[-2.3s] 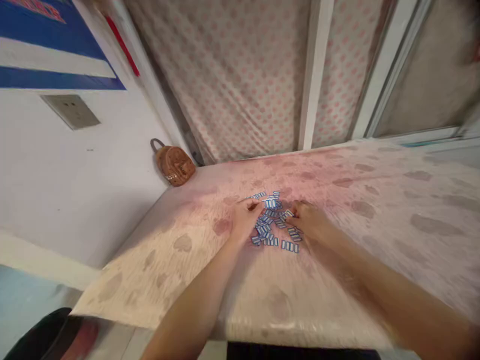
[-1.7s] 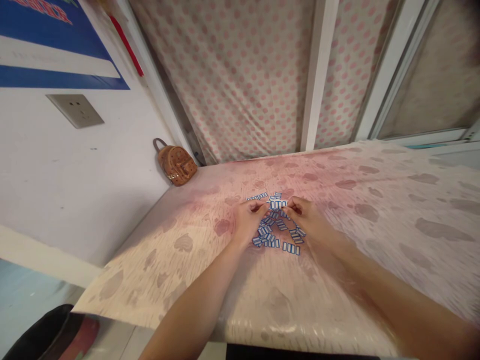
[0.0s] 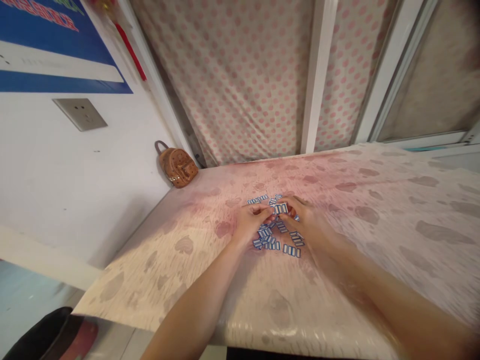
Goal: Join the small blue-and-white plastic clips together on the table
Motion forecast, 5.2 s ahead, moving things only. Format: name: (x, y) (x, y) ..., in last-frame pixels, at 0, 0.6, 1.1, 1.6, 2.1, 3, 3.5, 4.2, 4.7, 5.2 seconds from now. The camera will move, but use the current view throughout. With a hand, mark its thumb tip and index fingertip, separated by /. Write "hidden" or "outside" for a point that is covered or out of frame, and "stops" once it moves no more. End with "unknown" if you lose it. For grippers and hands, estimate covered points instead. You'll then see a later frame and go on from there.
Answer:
blue-and-white plastic clip: (280, 209) (264, 199) (251, 191) (251, 191) (254, 192) (255, 195) (253, 193) (269, 202) (254, 196) (261, 198)
left hand: (276, 208)/(275, 211) (260, 201)/(260, 203) (246, 193)/(247, 195) (247, 193)/(248, 195) (249, 195)/(251, 197) (250, 196)/(251, 198) (249, 195)/(249, 197) (264, 203)/(266, 205) (247, 198)/(252, 199) (255, 200)/(259, 202)
right hand: (282, 214)/(278, 204) (297, 205)/(294, 206) (292, 217)/(290, 213) (272, 232)/(259, 243) (283, 224)/(274, 233) (283, 230)/(279, 240) (291, 213)/(284, 217) (289, 206)/(289, 209) (272, 202)/(273, 195) (280, 191)/(280, 197)

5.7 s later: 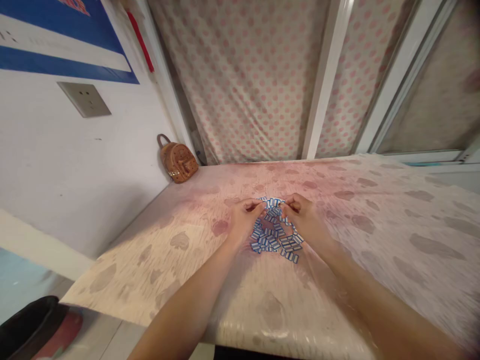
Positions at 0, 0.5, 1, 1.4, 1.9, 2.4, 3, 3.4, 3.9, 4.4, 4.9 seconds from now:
blue-and-white plastic clip: (271, 204) (273, 207) (273, 207) (273, 208) (250, 194) (252, 194) (258, 196) (268, 202) (270, 204) (271, 203) (234, 184)
left hand: (266, 204)/(267, 205) (269, 205)/(269, 206) (271, 207)/(271, 207) (270, 207)/(270, 209) (245, 195)/(247, 197) (246, 196)/(249, 198) (253, 198)/(257, 200) (263, 202)/(266, 204) (267, 203)/(268, 205) (266, 204)/(268, 205) (230, 187)/(233, 188)
right hand: (282, 205)/(284, 210) (279, 209)/(283, 214) (279, 208)/(282, 213) (280, 206)/(280, 210) (290, 208)/(281, 200) (286, 206)/(279, 198) (280, 192)/(276, 194) (279, 198)/(285, 203) (276, 201)/(281, 206) (277, 199)/(279, 203) (270, 207)/(260, 206)

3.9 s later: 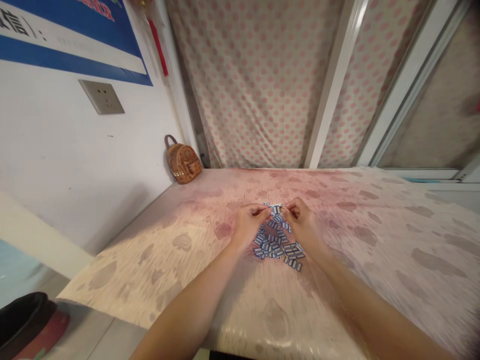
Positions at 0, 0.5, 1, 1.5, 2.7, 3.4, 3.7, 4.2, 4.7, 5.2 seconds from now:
blue-and-white plastic clip: (275, 210) (277, 209) (241, 189) (243, 189) (258, 203) (271, 212) (274, 214) (272, 209) (266, 205) (272, 210)
blue-and-white plastic clip: hidden hidden hidden hidden (298, 200) (278, 212) stops
left hand: (273, 209)/(273, 211) (272, 209)/(273, 211) (236, 191)/(239, 192) (238, 192)/(241, 192) (253, 204)/(256, 206) (270, 210)/(270, 212) (272, 212)/(272, 213) (270, 208)/(268, 212) (261, 206)/(262, 208) (269, 209)/(268, 212)
right hand: (282, 208)/(286, 213) (283, 206)/(284, 210) (274, 213)/(264, 212) (260, 206)/(256, 203) (299, 200)/(299, 207) (283, 211)/(283, 214) (282, 211)/(284, 215) (280, 212)/(281, 214) (287, 207)/(288, 212) (284, 208)/(286, 214)

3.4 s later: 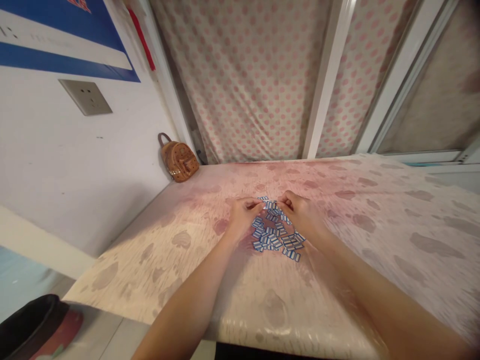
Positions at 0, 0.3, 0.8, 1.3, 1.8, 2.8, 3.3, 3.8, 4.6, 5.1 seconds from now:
blue-and-white plastic clip: (269, 205) (271, 207) (269, 202) (263, 199) (269, 203) (269, 201) (271, 203) (271, 203) (269, 203) (249, 185)
left hand: (266, 204)/(267, 206) (269, 205)/(269, 207) (267, 202)/(265, 205) (258, 200)/(259, 201) (265, 203)/(265, 206) (266, 201)/(265, 204) (268, 203)/(265, 205) (268, 203)/(266, 204) (266, 202)/(265, 204) (245, 186)/(245, 188)
right hand: (280, 204)/(280, 207) (279, 204)/(281, 208) (277, 205)/(278, 207) (284, 199)/(285, 205) (281, 201)/(284, 206) (277, 206)/(279, 209) (275, 209)/(271, 196) (274, 208)/(271, 200) (276, 205)/(276, 212) (296, 198)/(296, 204)

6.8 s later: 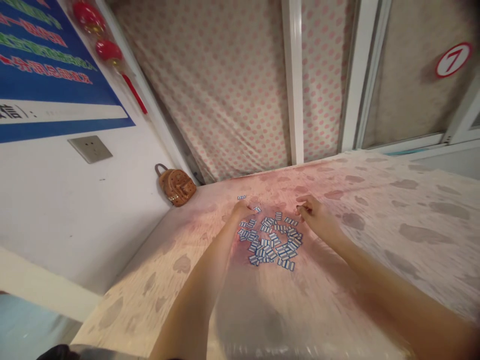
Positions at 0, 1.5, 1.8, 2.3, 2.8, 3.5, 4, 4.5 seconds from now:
blue-and-white plastic clip: (257, 210) (281, 202) (280, 201) (275, 208) (276, 208) (278, 204) (273, 209) (269, 213)
left hand: (255, 212)/(252, 213) (269, 222)/(263, 219) (262, 220)/(261, 220) (262, 217)/(259, 226) (246, 209)/(247, 217) (268, 221)/(266, 218) (265, 213)/(264, 215) (266, 212)/(266, 215)
right hand: (299, 207)/(296, 202) (286, 205)/(287, 208) (286, 205)/(287, 209) (280, 208)/(282, 213) (282, 208)/(283, 213) (285, 205)/(284, 211) (280, 209)/(282, 213) (277, 212)/(279, 215)

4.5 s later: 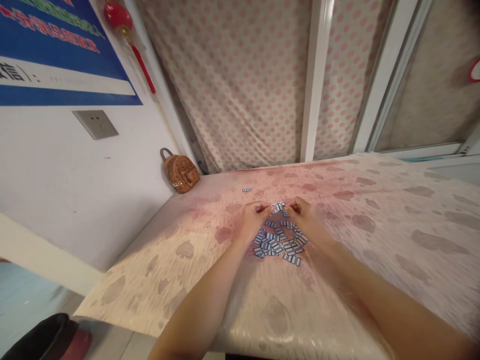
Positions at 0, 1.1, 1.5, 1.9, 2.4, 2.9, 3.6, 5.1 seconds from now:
blue-and-white plastic clip: (279, 207) (279, 206) (279, 206) (267, 203) (261, 201) (260, 201) (254, 203) (269, 210)
left hand: (275, 206)/(274, 210) (275, 206)/(274, 208) (275, 206)/(274, 210) (262, 203)/(263, 205) (257, 202)/(258, 204) (255, 203)/(257, 203) (249, 205)/(250, 206) (264, 210)/(265, 213)
right hand: (286, 207)/(287, 211) (285, 208)/(287, 214) (283, 208)/(285, 215) (297, 205)/(290, 202) (292, 211)/(283, 207) (285, 215)/(277, 217) (300, 228)/(304, 228) unknown

